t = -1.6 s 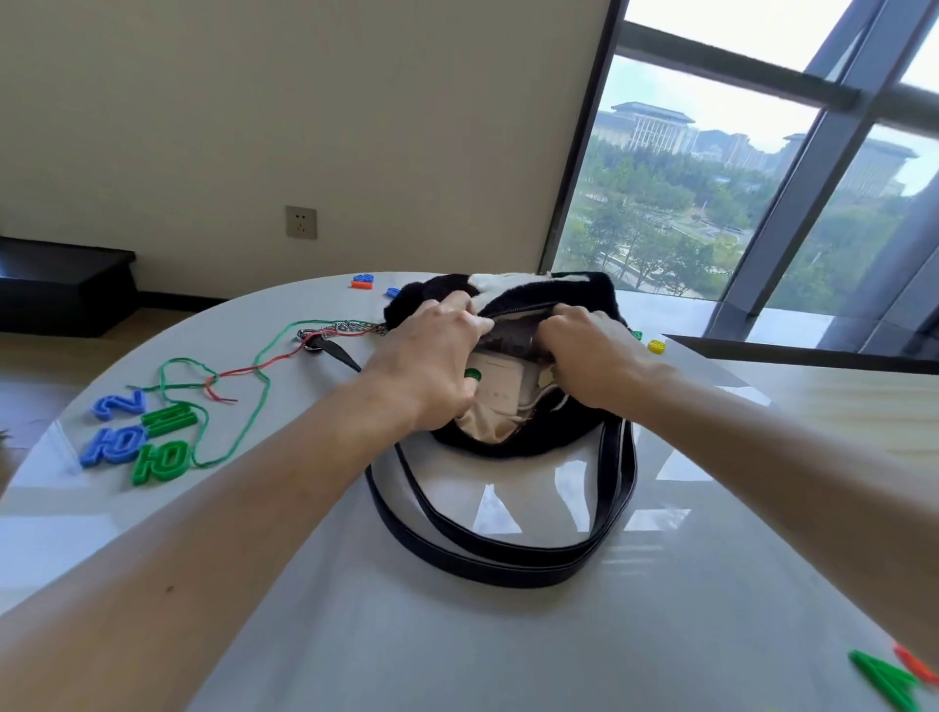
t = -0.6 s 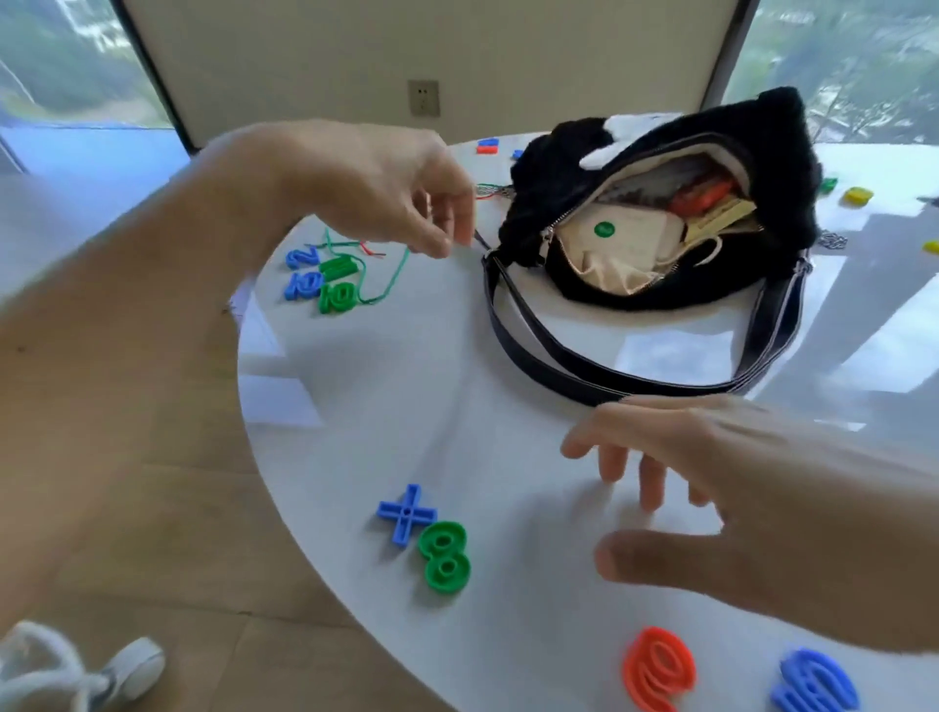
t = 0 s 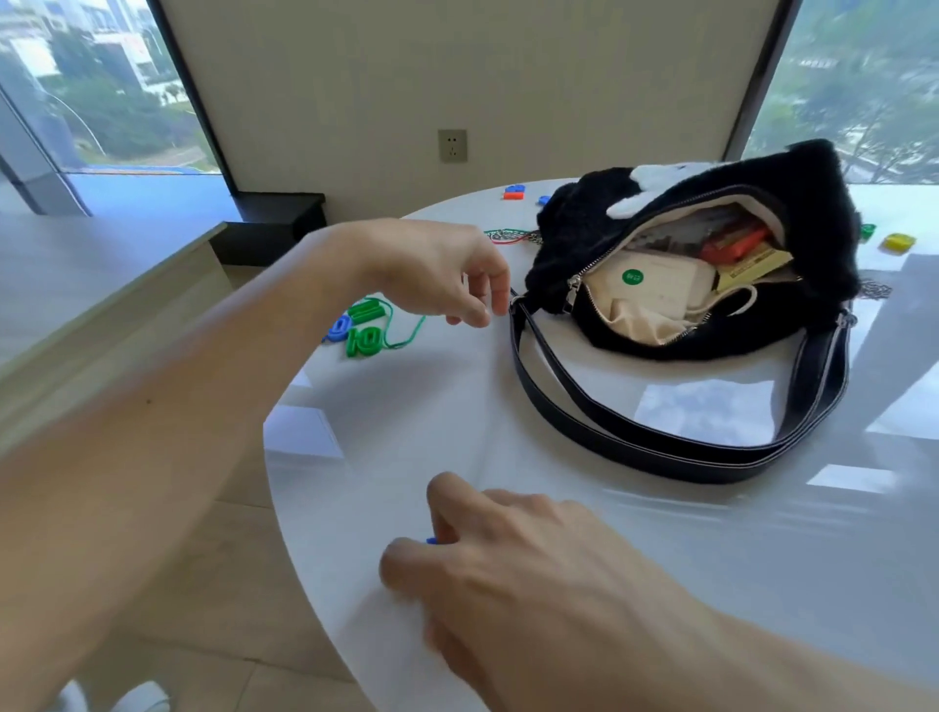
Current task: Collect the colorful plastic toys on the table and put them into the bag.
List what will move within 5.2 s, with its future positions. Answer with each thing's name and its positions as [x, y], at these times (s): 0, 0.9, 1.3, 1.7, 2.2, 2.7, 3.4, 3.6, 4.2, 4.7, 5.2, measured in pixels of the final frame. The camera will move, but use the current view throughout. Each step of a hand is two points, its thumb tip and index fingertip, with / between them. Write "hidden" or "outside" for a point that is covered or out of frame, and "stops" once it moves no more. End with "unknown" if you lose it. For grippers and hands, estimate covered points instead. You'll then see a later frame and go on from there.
blue plastic plus sign: [433, 542] [624, 279] [683, 372] hidden hidden hidden hidden hidden hidden hidden hidden
green plastic number 8: [535, 492] [643, 305] [687, 388] hidden hidden hidden hidden hidden outside outside hidden
left hand: [489, 315]/[501, 317] [664, 222]/[689, 272] [751, 316]/[802, 302] outside/[717, 639] outside/[706, 687] outside/[722, 688] [920, 515]/outside [879, 484]/outside [910, 517]/outside outside outside
right hand: [440, 587]/[403, 570] [682, 310]/[654, 288] outside outside outside outside outside outside outside outside outside

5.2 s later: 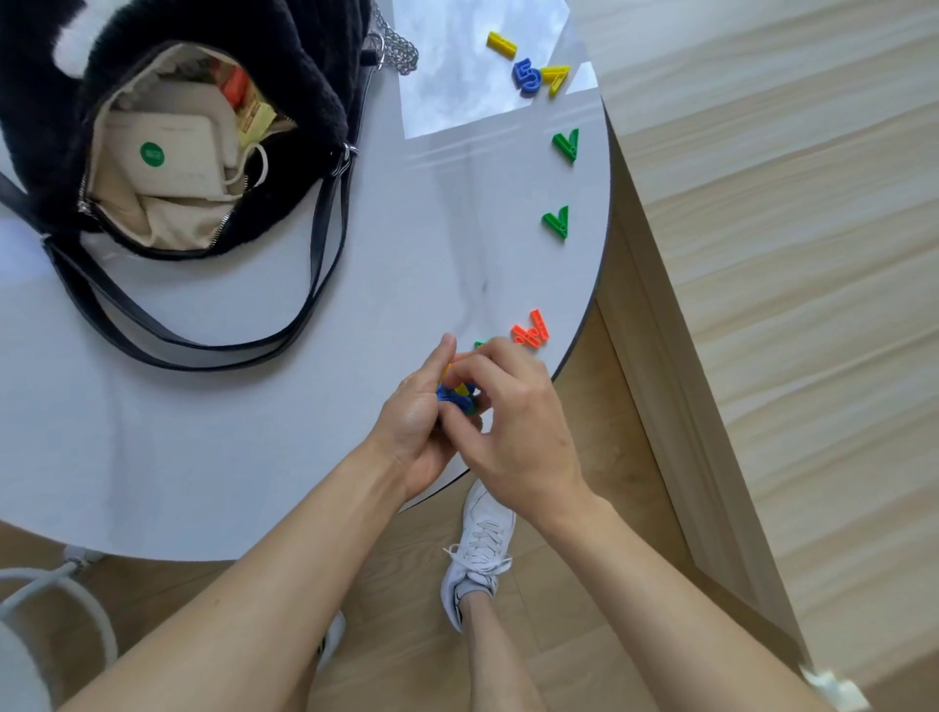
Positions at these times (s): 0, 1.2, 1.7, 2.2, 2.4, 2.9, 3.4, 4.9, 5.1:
black plush handbag: [179, 110] [179, 110] [179, 110] [179, 110] [179, 110] [191, 58] [186, 50] [284, 58] [284, 58]
yellow plastic V shape: [458, 385] [409, 377] hidden hidden hidden hidden hidden hidden hidden
blue plastic number 7: [456, 398] [416, 402] hidden hidden hidden hidden hidden hidden hidden
green plastic V shape: [480, 346] [429, 362] [334, 362] [134, 268] [164, 244] [203, 159] [145, 88] hidden hidden
red angular plastic number: [530, 330] [443, 352] [331, 323] [111, 212] [139, 194] [178, 120] [125, 54] hidden hidden
left hand: [455, 336]/[490, 361] [409, 336]/[455, 352] [288, 264]/[377, 291] [52, 130]/[99, 159] [100, 136]/[126, 149] [161, 82]/[172, 81] [105, 48]/[123, 39] outside outside
right hand: [447, 400]/[448, 388] [427, 381]/[411, 342] [315, 306]/[251, 250] [55, 59]/outside [165, 43]/outside [173, 43]/[142, 6] outside outside outside

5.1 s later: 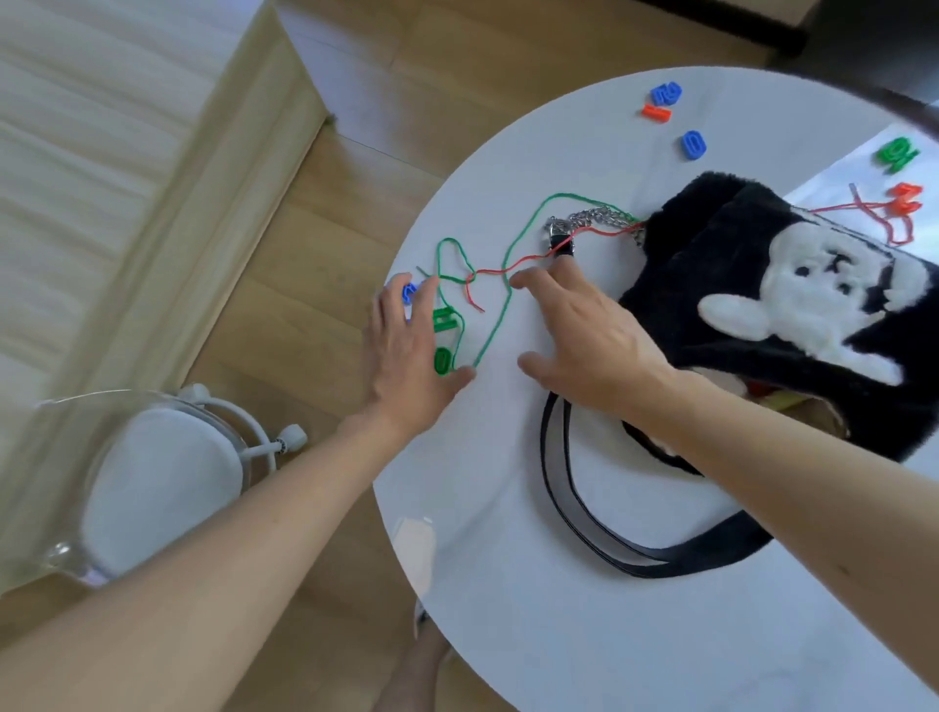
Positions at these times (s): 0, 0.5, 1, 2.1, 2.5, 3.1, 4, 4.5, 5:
blue plastic number 2: [409, 294] [410, 300] [433, 308] [423, 330] hidden hidden hidden hidden hidden
blue plastic number 10: [419, 337] [424, 337] [428, 335] [430, 342] [437, 340] [450, 336] [474, 292] [597, 277] [514, 264]
green plastic number 11: [443, 319] [443, 319] [458, 316] [471, 317] [442, 347] [446, 353] [470, 316] [574, 299] [491, 286]
green plastic number 10: [443, 360] [443, 360] [450, 337] [483, 324] [455, 354] [446, 368] [466, 331] [565, 319] [483, 305]
green string: [508, 276] [508, 276] [508, 276] [519, 264] [507, 273] [505, 283] [567, 225] [599, 220] [581, 293]
red string: [521, 261] [521, 261] [521, 261] [573, 262] [567, 276] [515, 321] [569, 217] [621, 251] [591, 289]
left hand: [474, 371]/[431, 286] [457, 381]/[417, 280] [445, 347]/[430, 297] [416, 335]/[418, 324] [426, 294]/[488, 326] [463, 305]/[466, 323] [496, 261]/[520, 267] [642, 229]/[637, 268] [554, 226]/[548, 266]
right hand: [525, 354]/[515, 277] [473, 351]/[454, 270] [467, 334]/[455, 298] [462, 329]/[466, 306] [437, 365]/[427, 340] [512, 338]/[492, 289] [587, 128]/[588, 180] [680, 197]/[636, 163] [656, 348]/[635, 396]

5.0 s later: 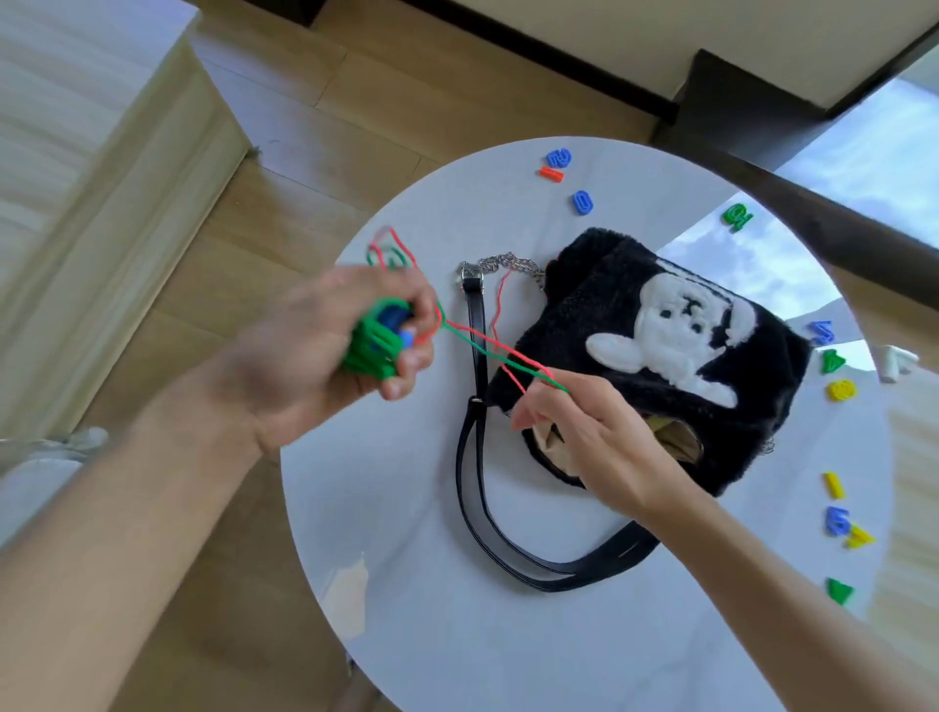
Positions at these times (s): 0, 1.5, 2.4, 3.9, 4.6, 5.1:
black plush handbag: [660, 360] [660, 360] [660, 360] [648, 357] [640, 363] [640, 363]
blue plastic number 10: [395, 321] [697, 586] hidden hidden hidden hidden
green plastic number 11: [376, 341] [665, 583] [607, 502] hidden hidden hidden
green plastic number 10: [367, 358] [666, 606] [602, 518] hidden hidden hidden
green string: [469, 338] [699, 503] [605, 451] hidden hidden hidden
red string: [477, 335] [713, 528] [599, 459] hidden hidden hidden
left hand: [429, 289]/[422, 324] [771, 543]/[733, 579] [613, 442]/[628, 479] [678, 464]/[668, 387] [774, 604]/[778, 602] [779, 592]/[785, 590]
right hand: [532, 385]/[519, 427] [633, 469]/[626, 488] [694, 442]/[680, 398] [734, 373]/[728, 359] [883, 547]/[889, 518] [790, 636]/[795, 627]

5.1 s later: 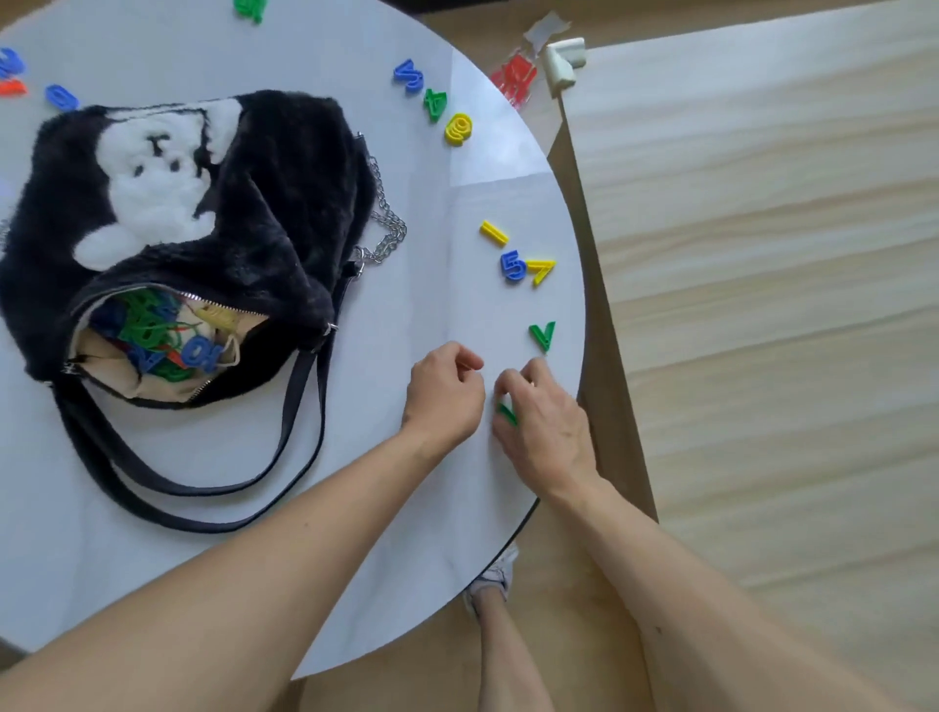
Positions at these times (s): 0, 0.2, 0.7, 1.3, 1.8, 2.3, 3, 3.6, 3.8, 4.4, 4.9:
green plastic V shape: [506, 414] [514, 385] [462, 334] [456, 322] [451, 311] [453, 293] [433, 300] hidden hidden hidden hidden
green plastic V shape: [541, 336] [541, 336] [542, 335] [443, 311] hidden hidden hidden hidden hidden hidden hidden
yellow plastic number 7: [540, 272] [540, 272] [540, 272] [540, 272] [515, 273] [502, 235] [456, 243] [423, 239] [396, 214] [411, 197] [400, 191]
blue plastic number 5: [512, 266] [512, 266] [512, 266] [512, 266] [512, 266] [512, 266] [469, 257] [426, 248] [425, 240] [422, 216] [412, 210]
yellow plastic number 9: [458, 129] [458, 129] [458, 129] [458, 129] [458, 129] [458, 129] [458, 129] [458, 129] [458, 129] [434, 91] [406, 47]
left hand: [468, 373]/[482, 367] [485, 341]/[502, 368] [446, 310]/[472, 325] [421, 277]/[458, 294] [434, 284]/[459, 304] [434, 272]/[461, 288] [409, 274]/[442, 287] [392, 205]/[445, 196] [375, 183]/[400, 187] [397, 160]/[423, 166] [383, 156]/[408, 162]
right hand: [502, 406]/[509, 395] [497, 383]/[505, 373] [535, 343]/[543, 317] [428, 324]/[428, 301] [507, 266]/[515, 260] [495, 233]/[493, 213] [458, 239]/[457, 238] [419, 240]/[398, 237] [418, 153]/[415, 109] [424, 98]/[432, 70] [394, 66]/[402, 47]

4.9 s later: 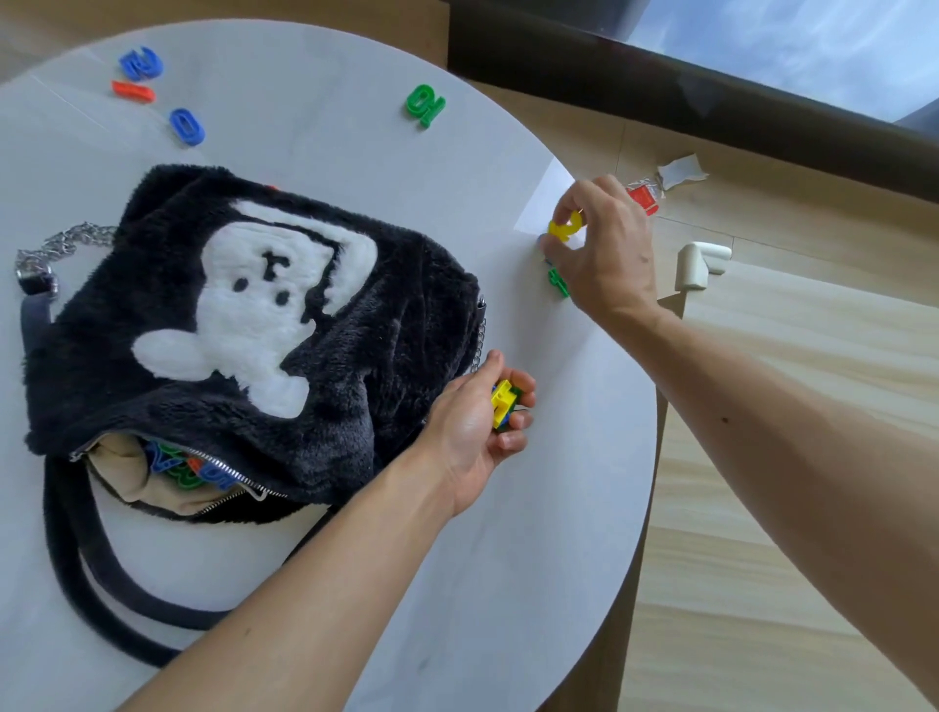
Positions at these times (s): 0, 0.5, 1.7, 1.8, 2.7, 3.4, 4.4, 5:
black plush handbag: [249, 341] [249, 341] [249, 341] [257, 332] [231, 323] [261, 347] stops
blue plastic number 5: [506, 421] [493, 439] hidden hidden hidden hidden hidden hidden
yellow plastic number 9: [565, 226] [586, 232] [135, 546] [173, 526] hidden hidden hidden hidden
green plastic number 4: [558, 280] [572, 274] [175, 578] [208, 555] hidden hidden hidden hidden
blue plastic number 2: [561, 239] [570, 228] [123, 593] [161, 567] hidden hidden hidden hidden
blue plastic number 5: [141, 63] [141, 63] [141, 63] [141, 63] [141, 63] [141, 63] [141, 63] [126, 92]
blue plastic number 0: [186, 126] [186, 126] [186, 126] [186, 126] [186, 126] [186, 126] [186, 126] [163, 95]
left hand: [500, 354]/[527, 388] [488, 364]/[516, 398] [95, 491]/[126, 535] [127, 480]/[164, 521] [174, 459]/[199, 396] [70, 450]/[116, 448] [91, 94]/[131, 25] [128, 91]/[140, 85]
right hand: [544, 238]/[561, 227] [564, 234]/[584, 225] [88, 503]/[92, 390] [198, 447]/[167, 367] [183, 416]/[154, 394] [202, 461]/[192, 415] [177, 117]/[185, 84] [161, 97]/[171, 81]

